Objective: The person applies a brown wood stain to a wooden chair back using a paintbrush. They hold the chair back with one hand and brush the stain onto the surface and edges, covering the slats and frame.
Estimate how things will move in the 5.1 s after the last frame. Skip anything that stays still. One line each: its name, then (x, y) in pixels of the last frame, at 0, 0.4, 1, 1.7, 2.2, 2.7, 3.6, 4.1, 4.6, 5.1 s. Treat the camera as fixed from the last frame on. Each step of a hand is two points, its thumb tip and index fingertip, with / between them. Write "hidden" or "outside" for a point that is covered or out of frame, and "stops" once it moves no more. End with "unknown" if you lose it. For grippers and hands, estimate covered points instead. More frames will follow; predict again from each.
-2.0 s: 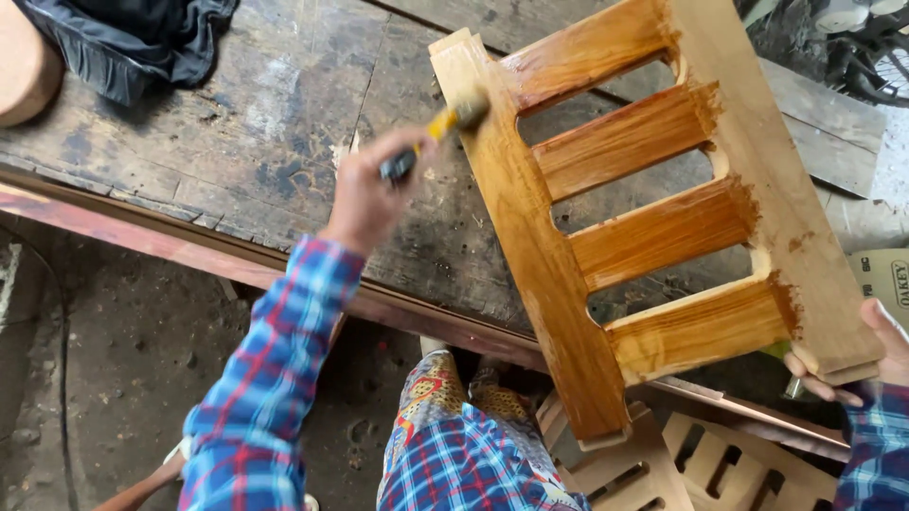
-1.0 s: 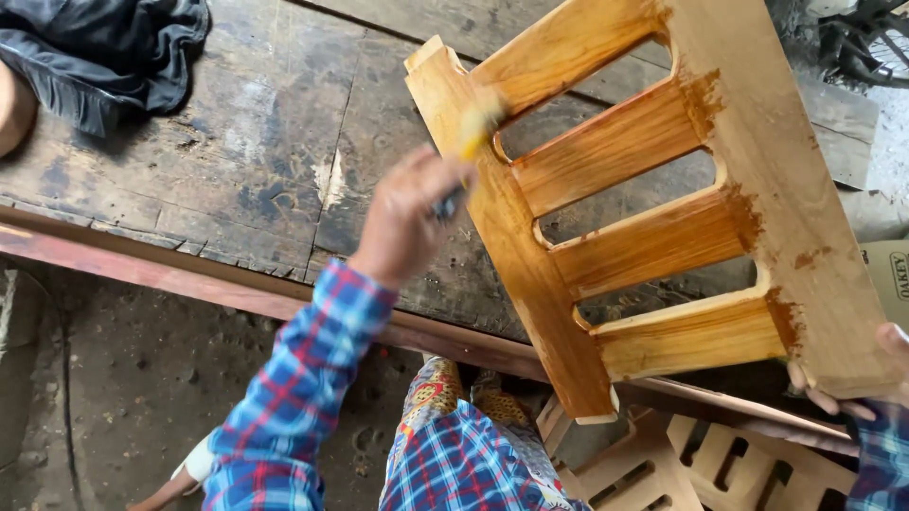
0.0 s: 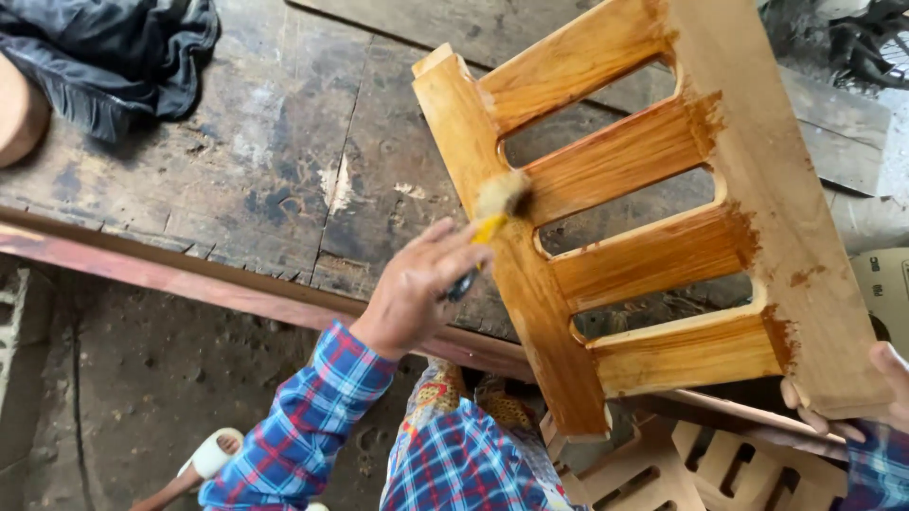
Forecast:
slatted wooden chair back: (643, 206) (642, 198) (625, 208) (621, 218) (620, 217) (624, 223) (550, 253) (535, 251) (521, 254) (511, 258)
paintbrush with yellow and black handle: (486, 231) (398, 78) (437, 157) (375, 142) (378, 165) (490, 253) (465, 397) (525, 428) (487, 428) (543, 449)
left hand: (485, 273)/(489, 257) (392, 92)/(389, 90) (431, 183)/(432, 172) (352, 134)/(349, 129) (352, 161)/(350, 159) (455, 254)/(452, 252) (432, 407)/(431, 401) (499, 427)/(501, 423) (465, 413)/(456, 423) (552, 448)/(539, 444)
right hand: (878, 342)/(782, 375) (875, 336)/(775, 355) (844, 361)/(760, 413) (840, 381)/(751, 414) (841, 399)/(746, 379) (865, 422)/(746, 392) (693, 405)/(632, 401) (638, 398)/(614, 392) (604, 427)/(590, 411) (588, 437)/(576, 414)

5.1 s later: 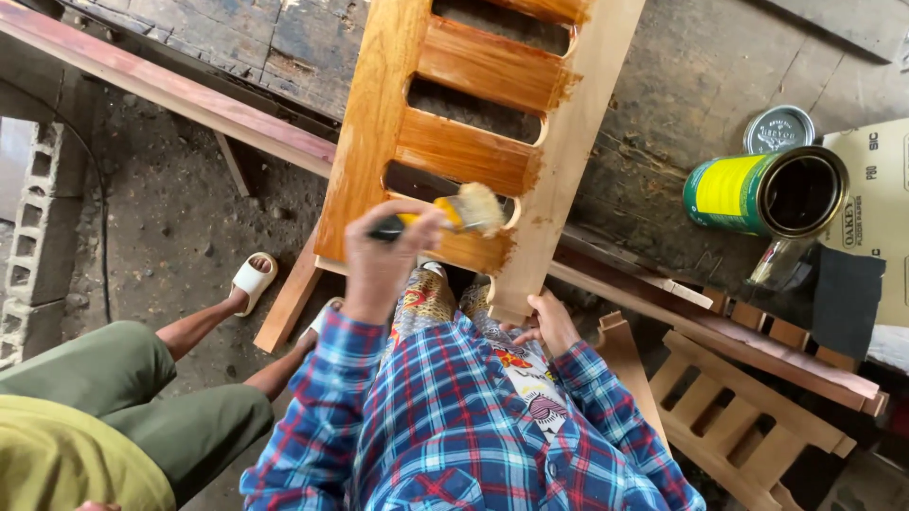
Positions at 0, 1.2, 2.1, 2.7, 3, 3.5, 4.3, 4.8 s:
slatted wooden chair back: (477, 106) (482, 113) (468, 130) (471, 128) (482, 129) (505, 115) (502, 105) (500, 106)
paintbrush with yellow and black handle: (438, 217) (378, 226) (374, 316) (362, 296) (409, 325) (536, 312) (569, 132) (572, 210)
left hand: (446, 216)/(435, 213) (389, 234)/(391, 237) (393, 338)/(394, 333) (373, 321)/(376, 311) (407, 342)/(409, 336) (536, 331)/(543, 317) (580, 152)/(578, 151) (568, 227)/(575, 223)
right hand: (528, 295)/(526, 282) (525, 296)/(523, 283) (536, 286)/(521, 285) (535, 286)/(518, 286) (539, 305)/(521, 295) (516, 321)/(523, 295) (510, 322)/(513, 307) (508, 330)/(514, 315)

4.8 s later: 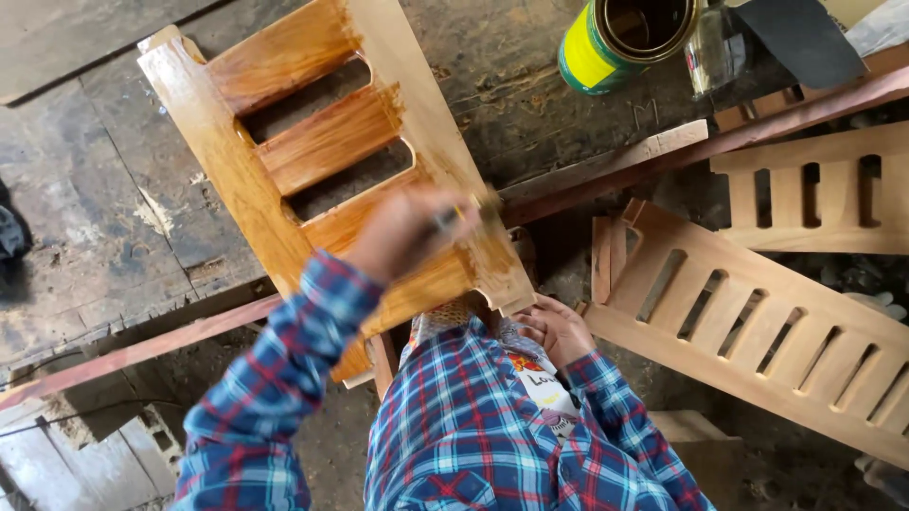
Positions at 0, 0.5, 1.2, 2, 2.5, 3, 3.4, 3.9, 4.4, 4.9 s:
slatted wooden chair back: (348, 182) (350, 181) (340, 188) (351, 180) (336, 163) stops
paintbrush with yellow and black handle: (463, 213) (509, 283) (451, 174) (397, 24) (484, 247) (515, 276) (473, 204) (457, 196) (459, 234) (474, 257)
left hand: (472, 228)/(475, 220) (520, 290)/(518, 299) (440, 174)/(445, 188) (383, 29)/(396, 34) (493, 264)/(494, 263) (510, 279)/(516, 281) (502, 204)/(497, 202) (476, 203)/(476, 201) (479, 244)/(475, 238) (495, 265)/(498, 267)
right hand: (533, 313)/(530, 295) (531, 311)/(527, 295) (534, 313)/(525, 302) (534, 310)/(529, 304) (544, 268)/(535, 255) (573, 297)/(554, 279) (602, 310)/(584, 295) (606, 319)/(590, 307) (606, 314)/(591, 300) (598, 307)/(582, 294)

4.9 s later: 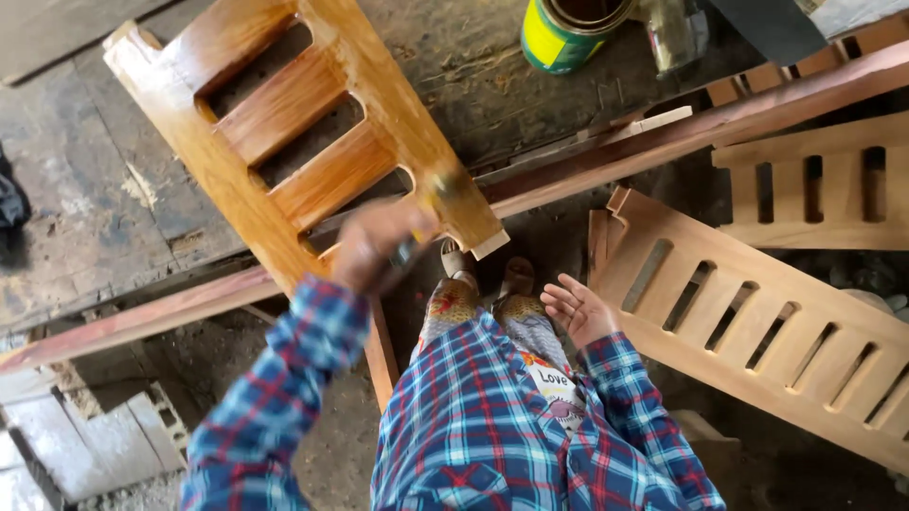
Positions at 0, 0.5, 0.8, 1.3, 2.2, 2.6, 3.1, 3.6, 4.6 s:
paintbrush with yellow and black handle: (423, 220) (443, 249) (389, 206) (333, 116) outside outside (315, 37) outside outside
left hand: (444, 229)/(447, 230) (449, 274)/(449, 257) (406, 227)/(406, 214) (353, 136)/(352, 129) outside outside (326, 42)/(315, 57) outside outside
right hand: (576, 290)/(562, 278) (576, 282)/(563, 271) (576, 286)/(563, 275) (552, 285)/(541, 275) (586, 312)/(581, 311) (581, 304)/(581, 306) (574, 304)/(573, 306) (574, 308)/(572, 311) (566, 306)/(564, 311)

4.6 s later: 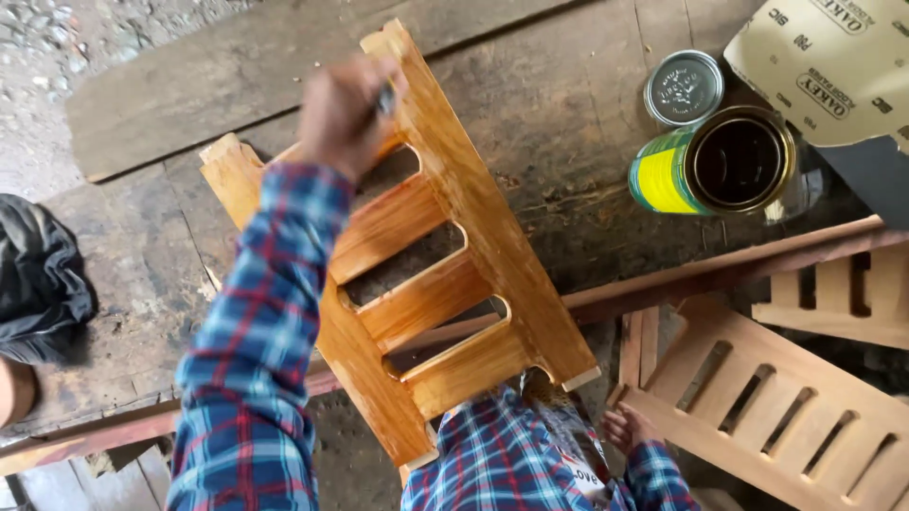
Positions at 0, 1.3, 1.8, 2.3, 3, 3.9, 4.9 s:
paintbrush with yellow and black handle: (389, 88) (517, 385) (435, 149) (591, 412) (414, 97) hidden (496, 255)
left hand: (386, 81)/(364, 95) (520, 385)/(529, 379) (457, 166)/(448, 164) (606, 427)/(598, 431) (416, 102)/(423, 101) unknown
right hand: (622, 401)/(617, 403) (604, 384)/(599, 381) (623, 386)/(617, 378) (637, 365)/(633, 359) (644, 380)/(637, 385) (640, 383)/(634, 384) (636, 377)/(624, 378)

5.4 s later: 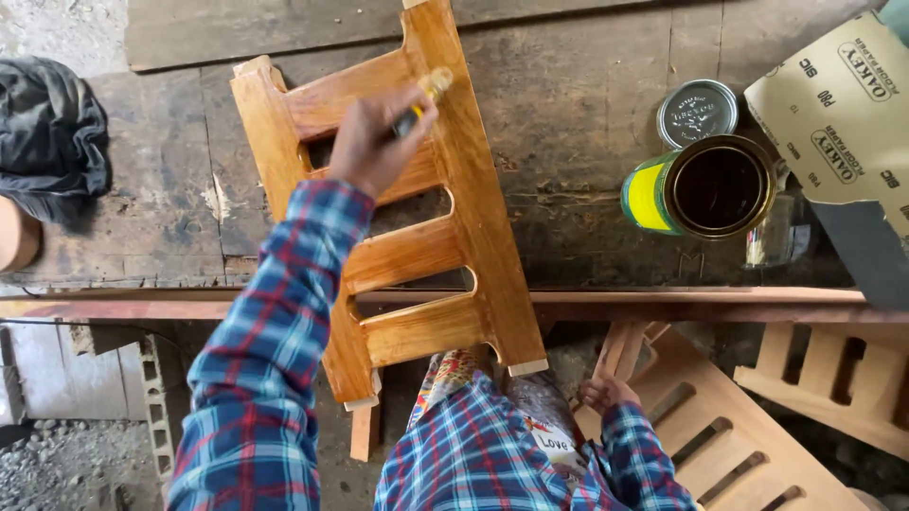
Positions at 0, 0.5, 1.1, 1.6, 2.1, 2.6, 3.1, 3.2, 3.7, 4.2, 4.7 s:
paintbrush with yellow and black handle: (420, 104) (426, 91) (456, 269) (407, 34) (514, 385) (459, 451) (279, 394) (267, 361) (265, 304) (248, 357) (214, 189)
left hand: (435, 111)/(426, 125) (444, 101)/(443, 111) (480, 276)/(466, 278) (426, 29)/(412, 43) (523, 393)/(520, 390) (474, 466)/(473, 454) (296, 403)/(290, 394) (281, 366)/(274, 358) (270, 318)/(266, 315) (260, 368)/(254, 362) (209, 201)/(218, 206)
right hand: (603, 367)/(596, 375) (601, 365)/(599, 372) (598, 374)/(602, 382) (598, 394)/(596, 397) (592, 374)/(590, 383) (613, 396)/(610, 366) (551, 386)/(565, 367) (540, 384)/(556, 369) (540, 389)/(545, 389) (520, 380)/(524, 372) (538, 428)/(538, 415)

